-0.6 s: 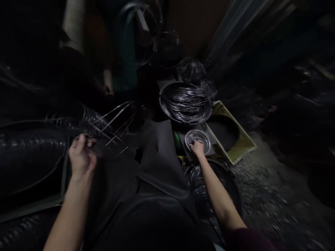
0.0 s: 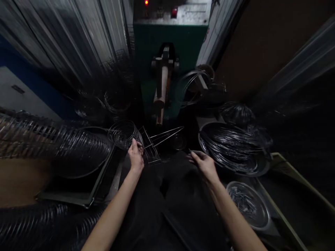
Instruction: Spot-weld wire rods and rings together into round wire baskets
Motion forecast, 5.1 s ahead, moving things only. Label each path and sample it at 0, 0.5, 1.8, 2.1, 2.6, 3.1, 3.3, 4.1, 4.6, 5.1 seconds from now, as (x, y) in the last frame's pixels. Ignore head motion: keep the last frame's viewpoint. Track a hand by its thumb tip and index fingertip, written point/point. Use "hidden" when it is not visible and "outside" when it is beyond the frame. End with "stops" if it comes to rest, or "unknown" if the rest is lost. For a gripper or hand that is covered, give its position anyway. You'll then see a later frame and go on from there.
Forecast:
round wire basket with arched handles: (152, 144) (146, 138) (143, 137) (144, 139) (142, 136) (144, 144) (147, 151) (151, 155) (150, 152) (147, 142)
short metal rod: (191, 151) (162, 130) (160, 126) hidden hidden hidden hidden hidden hidden hidden
left hand: (134, 138)/(140, 146) (129, 135)/(136, 142) (129, 129)/(134, 137) (128, 128)/(134, 136) (127, 126)/(133, 133) (149, 171)/(150, 168) (121, 154)/(132, 154) (138, 150)/(139, 155) (132, 147)/(135, 154) (131, 139)/(133, 146)
right hand: (190, 152)/(190, 152) (162, 129)/(165, 131) (160, 127)/(161, 126) (164, 130)/(167, 132) (165, 134)/(167, 136) (151, 137)/(152, 140) (159, 153)/(158, 155) (236, 199)/(238, 196) (246, 205)/(245, 200) (196, 152)/(197, 153)

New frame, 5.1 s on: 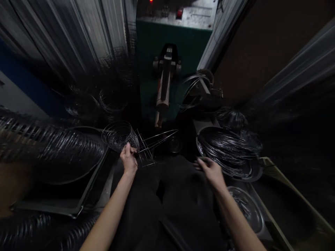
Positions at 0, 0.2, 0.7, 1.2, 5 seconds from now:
round wire basket with arched handles: (146, 146) (145, 144) (141, 143) (139, 143) hidden
short metal rod: (198, 159) (171, 138) (163, 132) (160, 131) hidden
right hand: (196, 158)/(197, 159) (170, 138)/(172, 142) (163, 132)/(166, 134) (160, 131)/(164, 133) (236, 159)/(235, 156)

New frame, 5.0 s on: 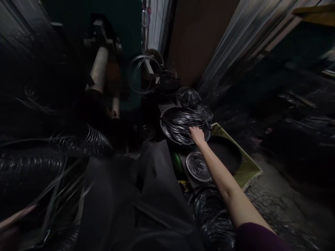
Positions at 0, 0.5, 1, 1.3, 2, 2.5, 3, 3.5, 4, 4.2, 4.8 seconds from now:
round wire basket frame: hidden (134, 166) (127, 169) (127, 169) (116, 172) (116, 155) (127, 169) (112, 137) (111, 133) stops
U-shaped wire handle: hidden hidden (174, 118) (136, 142) (107, 136) (106, 126) (106, 141) (112, 115) stops
right hand: (190, 132)/(189, 130) (193, 136)/(190, 132) (178, 129)/(176, 128) (139, 131)/(133, 132) (112, 157)/(119, 154) (113, 135)/(121, 134) (117, 143)/(124, 143) (105, 111)/(114, 112) (103, 110)/(113, 111) stops

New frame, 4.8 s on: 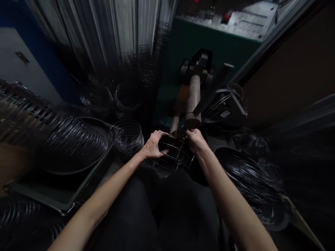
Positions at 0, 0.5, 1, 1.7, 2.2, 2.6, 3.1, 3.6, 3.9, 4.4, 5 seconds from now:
round wire basket frame: (173, 153) (176, 154) (175, 153) (175, 155) (175, 155) (175, 154) (172, 154) (170, 153) (169, 152) (168, 155) (169, 211)
U-shaped wire handle: (183, 137) hidden hidden hidden hidden hidden hidden hidden hidden hidden (173, 174)
U-shaped wire handle: hidden hidden hidden (248, 181) (216, 171) (213, 147) (187, 135) (182, 138) (181, 137) (186, 137) (176, 173)
left hand: (167, 150)/(169, 137) (167, 149)/(169, 137) (168, 152)/(166, 128) (232, 228)/(232, 211) (223, 175)/(222, 174) (163, 155)/(166, 133) (160, 154)/(163, 141) (159, 150)/(162, 137) (159, 149)/(161, 136) (156, 154)/(161, 142) (154, 190)/(156, 176)
right hand: (179, 127)/(183, 129) (178, 125)/(181, 130) (257, 190)/(258, 187) (254, 183)/(247, 190) (207, 210)/(201, 208) (204, 152)/(203, 151) (186, 131)/(185, 131) (181, 126)/(182, 129) (179, 125)/(182, 128) (193, 119)/(195, 123) (196, 188)/(187, 180)

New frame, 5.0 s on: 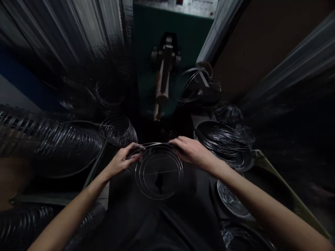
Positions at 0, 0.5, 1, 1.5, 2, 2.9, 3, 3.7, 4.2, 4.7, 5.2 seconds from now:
round wire basket frame: (159, 172) (162, 180) (162, 179) (158, 180) (161, 175) (161, 134) (161, 133) (158, 131) stops
U-shaped wire handle: (156, 144) (156, 140) (156, 145) (161, 143) (164, 146) hidden hidden hidden hidden hidden hidden
U-shaped wire handle: (158, 143) (159, 140) (162, 146) (167, 149) (167, 147) (166, 112) (166, 112) hidden hidden hidden hidden
left hand: (142, 158)/(143, 150) (168, 148)/(174, 147) (163, 148)/(166, 151) (169, 146)/(170, 142) (152, 188)/(158, 175) (154, 134)/(152, 123) (154, 132)/(152, 121) (152, 129)/(151, 119) (148, 129)/(146, 120) stops
right hand: (174, 149)/(167, 146) (155, 136)/(151, 136) (161, 135)/(160, 134) (157, 177)/(156, 177) (160, 164)/(161, 163) (158, 111)/(162, 113) (157, 110)/(162, 112) (162, 104)/(167, 109) (158, 109)/(164, 110) (156, 109)/(162, 109) (160, 102)/(165, 103)

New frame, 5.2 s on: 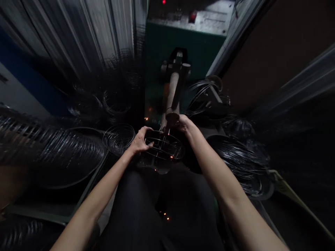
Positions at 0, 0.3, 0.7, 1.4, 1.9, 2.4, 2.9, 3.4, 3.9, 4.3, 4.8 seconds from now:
round wire basket frame: (163, 145) (157, 154) (175, 173) outside (164, 249) outside (160, 248) (167, 231) (168, 214) (167, 218) (169, 216)
U-shaped wire handle: hidden hidden (179, 146) (176, 175) (175, 166) (170, 164) (167, 155) (166, 139) (166, 135) stops
U-shaped wire handle: hidden (177, 130) (182, 148) (177, 176) (176, 167) (172, 165) (168, 156) (167, 140) (167, 136) stops
left hand: (153, 142)/(153, 131) (143, 160)/(146, 138) (172, 153)/(174, 160) (165, 171)/(159, 178) (166, 164)/(163, 171) (163, 165)/(164, 163) (159, 160)/(160, 156) (160, 142)/(158, 145) (161, 138)/(160, 141) (161, 138)/(161, 140) (161, 136)/(161, 137)
right hand: (169, 115)/(175, 117) (176, 131)/(180, 134) (163, 177)/(160, 175) (195, 192)/(188, 184) (190, 184)/(186, 181) (181, 172)/(177, 166) (183, 168)/(172, 154) (181, 148)/(173, 140) (177, 142)/(172, 135) (180, 143)/(171, 135) (179, 140)/(173, 135)

